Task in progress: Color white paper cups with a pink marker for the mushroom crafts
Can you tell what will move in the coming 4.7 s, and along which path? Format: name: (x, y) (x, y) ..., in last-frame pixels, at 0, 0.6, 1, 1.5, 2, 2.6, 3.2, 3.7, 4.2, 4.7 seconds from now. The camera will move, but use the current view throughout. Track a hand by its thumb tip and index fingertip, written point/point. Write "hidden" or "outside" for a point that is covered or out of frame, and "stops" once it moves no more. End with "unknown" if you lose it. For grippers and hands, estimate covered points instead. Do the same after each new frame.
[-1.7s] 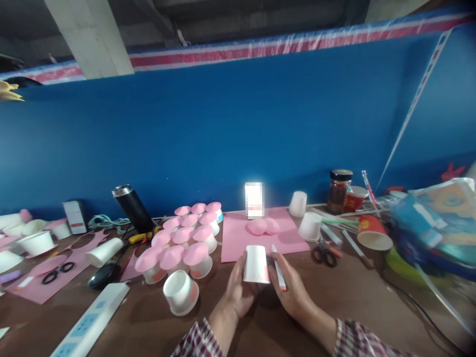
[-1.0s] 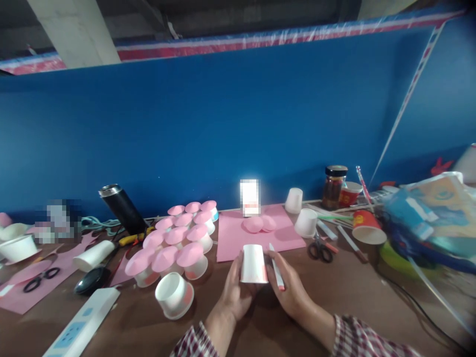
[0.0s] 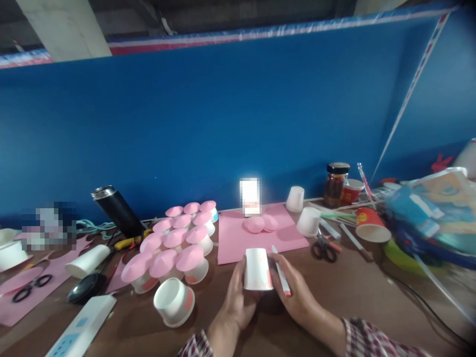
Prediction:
white paper cup: (257, 270) (249, 258) (253, 262) (256, 264) (257, 267) (257, 267) (258, 267) (258, 268) (259, 270) (261, 272)
pink marker with white barrel: (282, 273) (290, 261) (300, 268) (296, 271) (294, 277) (293, 278) (293, 279) (292, 278) (295, 273) (298, 269)
left hand: (250, 261)/(257, 257) (239, 250)/(249, 249) (244, 252)/(255, 254) (249, 255)/(257, 256) (246, 253)/(258, 259) (247, 253)/(258, 262) (247, 253)/(257, 265) (248, 254)/(257, 265) (248, 256)/(259, 260) (249, 257)/(259, 265)
right hand: (272, 271)/(266, 259) (281, 256)/(275, 244) (284, 266)/(276, 262) (282, 268)/(275, 268) (279, 273)/(273, 271) (278, 276)/(271, 274) (278, 278)/(273, 273) (278, 277)/(272, 275) (281, 271)/(276, 270) (282, 268)/(279, 267)

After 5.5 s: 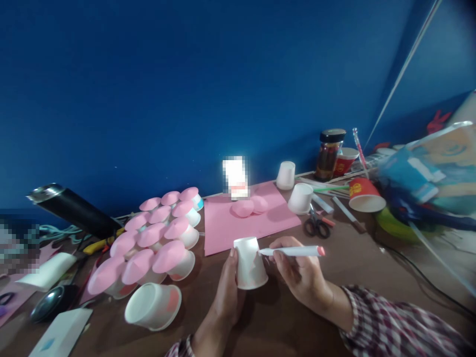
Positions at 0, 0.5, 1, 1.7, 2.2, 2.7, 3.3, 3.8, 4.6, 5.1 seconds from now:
pink marker with white barrel: (292, 252) (293, 251) (293, 251) (292, 251) (290, 264) stops
right hand: (277, 249)/(272, 255) (277, 250)/(273, 256) (277, 250)/(273, 256) (277, 250)/(273, 257) (273, 261)/(269, 261) (270, 265)/(265, 264) (270, 263)/(265, 263) stops

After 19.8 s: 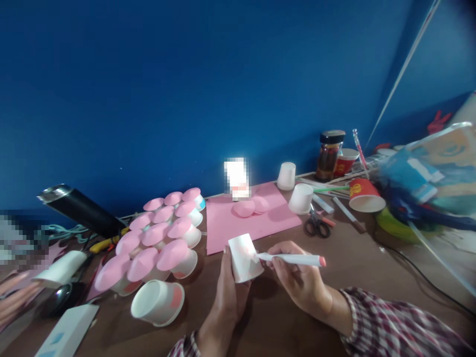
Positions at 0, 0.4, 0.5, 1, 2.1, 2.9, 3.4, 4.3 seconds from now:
left hand: (230, 243)/(251, 248) (238, 247)/(251, 249) (238, 247)/(250, 251) (239, 248)/(251, 251) (242, 249)/(249, 245) (245, 251)/(253, 250) (253, 255)/(245, 232) (253, 255)/(241, 231)

